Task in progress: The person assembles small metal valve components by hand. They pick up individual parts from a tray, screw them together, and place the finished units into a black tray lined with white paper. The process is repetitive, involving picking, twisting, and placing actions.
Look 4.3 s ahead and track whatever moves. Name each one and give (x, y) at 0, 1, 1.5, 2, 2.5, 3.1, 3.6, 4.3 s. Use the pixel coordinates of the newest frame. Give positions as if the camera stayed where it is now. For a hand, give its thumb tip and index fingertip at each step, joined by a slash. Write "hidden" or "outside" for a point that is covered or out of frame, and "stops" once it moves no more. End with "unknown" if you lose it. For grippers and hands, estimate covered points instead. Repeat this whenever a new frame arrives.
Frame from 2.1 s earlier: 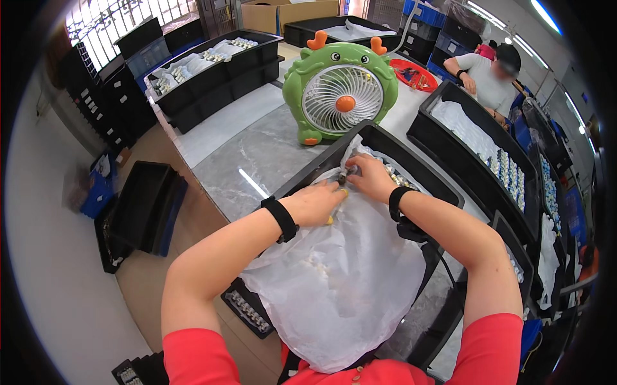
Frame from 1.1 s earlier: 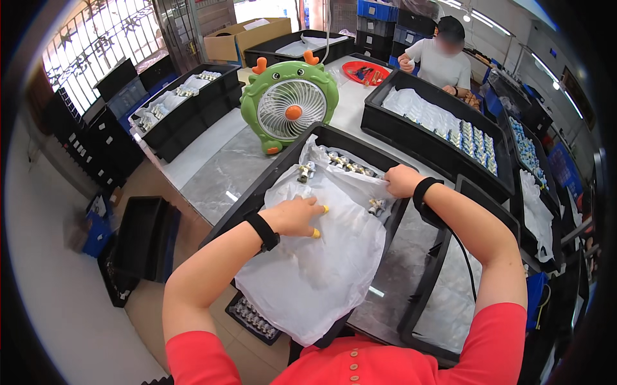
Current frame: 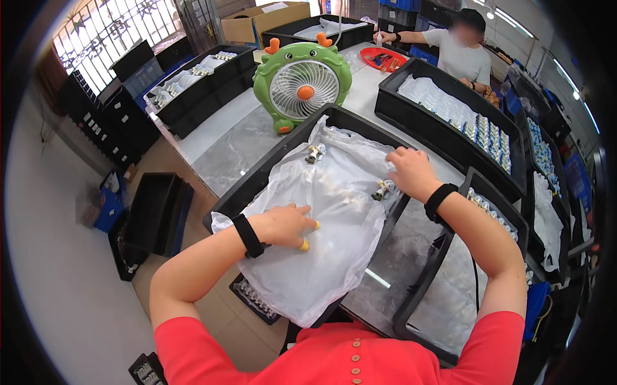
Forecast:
white paper liner sheet: (316, 221) (319, 221) (321, 228) (318, 223) (313, 224) (313, 211) (313, 198) (313, 198)
left hand: (302, 246)/(315, 223) (321, 219)/(327, 192) (343, 172)/(335, 143) (366, 215)/(371, 188) (299, 256)/(313, 210) (264, 246)/(273, 200) (311, 315)/(345, 278) outside
right hand: (391, 175)/(390, 161) (387, 184)/(386, 163) (392, 192)/(397, 176) (411, 210)/(410, 186) (453, 303)/(451, 274) (320, 291)/(317, 288) (336, 299)/(325, 283) (468, 309)/(467, 294)

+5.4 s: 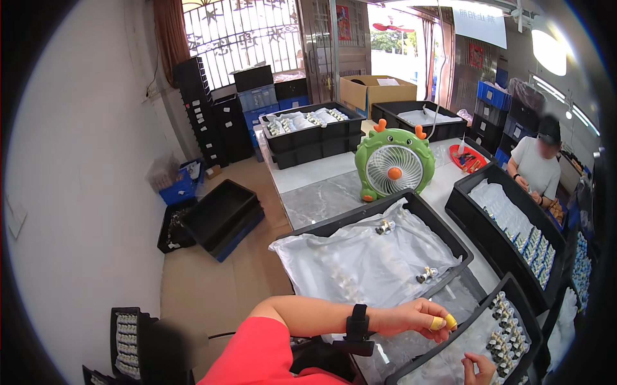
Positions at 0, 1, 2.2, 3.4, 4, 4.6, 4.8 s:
left hand: (442, 324)/(452, 327) (438, 334)/(448, 335) (408, 368)/(423, 357) (371, 301)/(386, 291) (380, 308)/(395, 300) (366, 307)/(380, 294) (365, 307)/(379, 295)
right hand: (469, 360)/(470, 355) (474, 358)/(473, 353) (480, 350)/(479, 345) (477, 352)/(475, 347) (476, 353)/(474, 348) stops

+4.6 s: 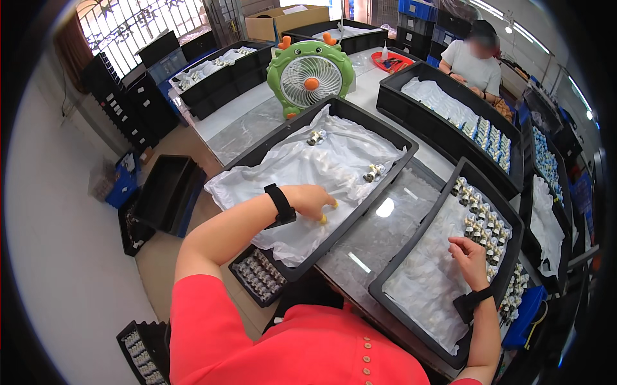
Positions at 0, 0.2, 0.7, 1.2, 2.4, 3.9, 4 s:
small white-haired figurine: (470, 226) (470, 226) (470, 226) (470, 226) (467, 219) (427, 252) (427, 251)
left hand: (322, 222)/(333, 206) (322, 223)/(333, 207) (320, 223)/(332, 207) (324, 207)/(336, 190) (425, 275)/(430, 272) (429, 245)/(432, 236) (429, 245)/(432, 236)
right hand: (454, 246)/(451, 241) (454, 246)/(450, 241) (453, 247)/(450, 241) (453, 248)/(450, 243) (460, 228)/(465, 212) (420, 277)/(430, 233) (420, 277)/(430, 233)

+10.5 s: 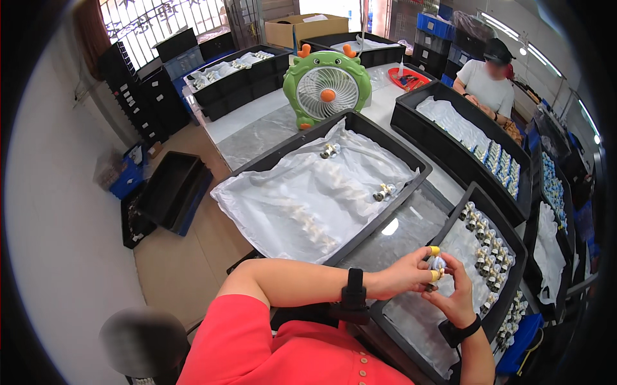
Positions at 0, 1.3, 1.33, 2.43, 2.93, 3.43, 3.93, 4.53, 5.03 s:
small white-haired figurine: (435, 271) (434, 271) (432, 270) (438, 271) (438, 272) (431, 270) (433, 268) (447, 272) (444, 283)
left hand: (439, 273)/(439, 253) (432, 275)/(436, 253) (431, 274)/(435, 252) (432, 276)/(438, 252) (431, 277)/(440, 253) (423, 275)/(431, 252) (427, 272)/(429, 251) (429, 261)/(435, 255) (428, 265)/(437, 255)
right hand: (424, 295)/(444, 255) (423, 292)/(443, 252) (423, 291)/(444, 251) (424, 293)/(446, 253) (425, 295)/(445, 255) (419, 291)/(440, 251) (421, 289)/(445, 251) (429, 296)/(455, 251) (425, 309)/(456, 261)

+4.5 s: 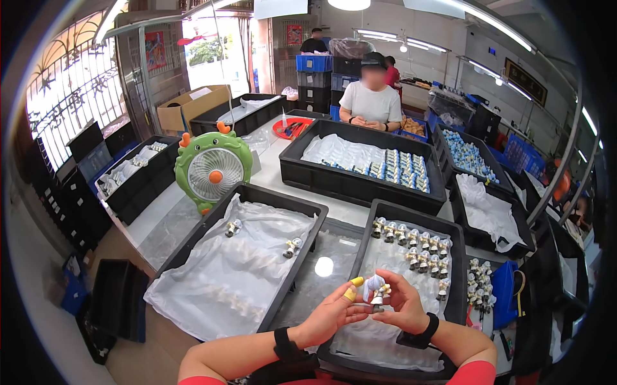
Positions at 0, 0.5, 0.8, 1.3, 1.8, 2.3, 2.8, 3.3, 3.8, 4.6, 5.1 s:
small white-haired figurine: (377, 293) (378, 303) (375, 308) (375, 315) (391, 296) (393, 286) (392, 285) (391, 286) stops
left hand: (354, 292)/(362, 282) (354, 296)/(363, 282) (356, 299)/(362, 285) (365, 313)/(371, 291) (343, 306)/(358, 285) (249, 292)/(259, 277) (244, 302)/(249, 284) (228, 337)/(235, 321) (223, 341)/(231, 334) (229, 342)/(241, 337) (229, 342)/(241, 335)
right hand: (371, 319)/(376, 272) (372, 332)/(379, 281) (371, 337)/(377, 285) (369, 342)/(376, 293) (383, 325)/(394, 272) (387, 313)/(396, 263) (386, 312)/(396, 261) (385, 312)/(394, 262) stops

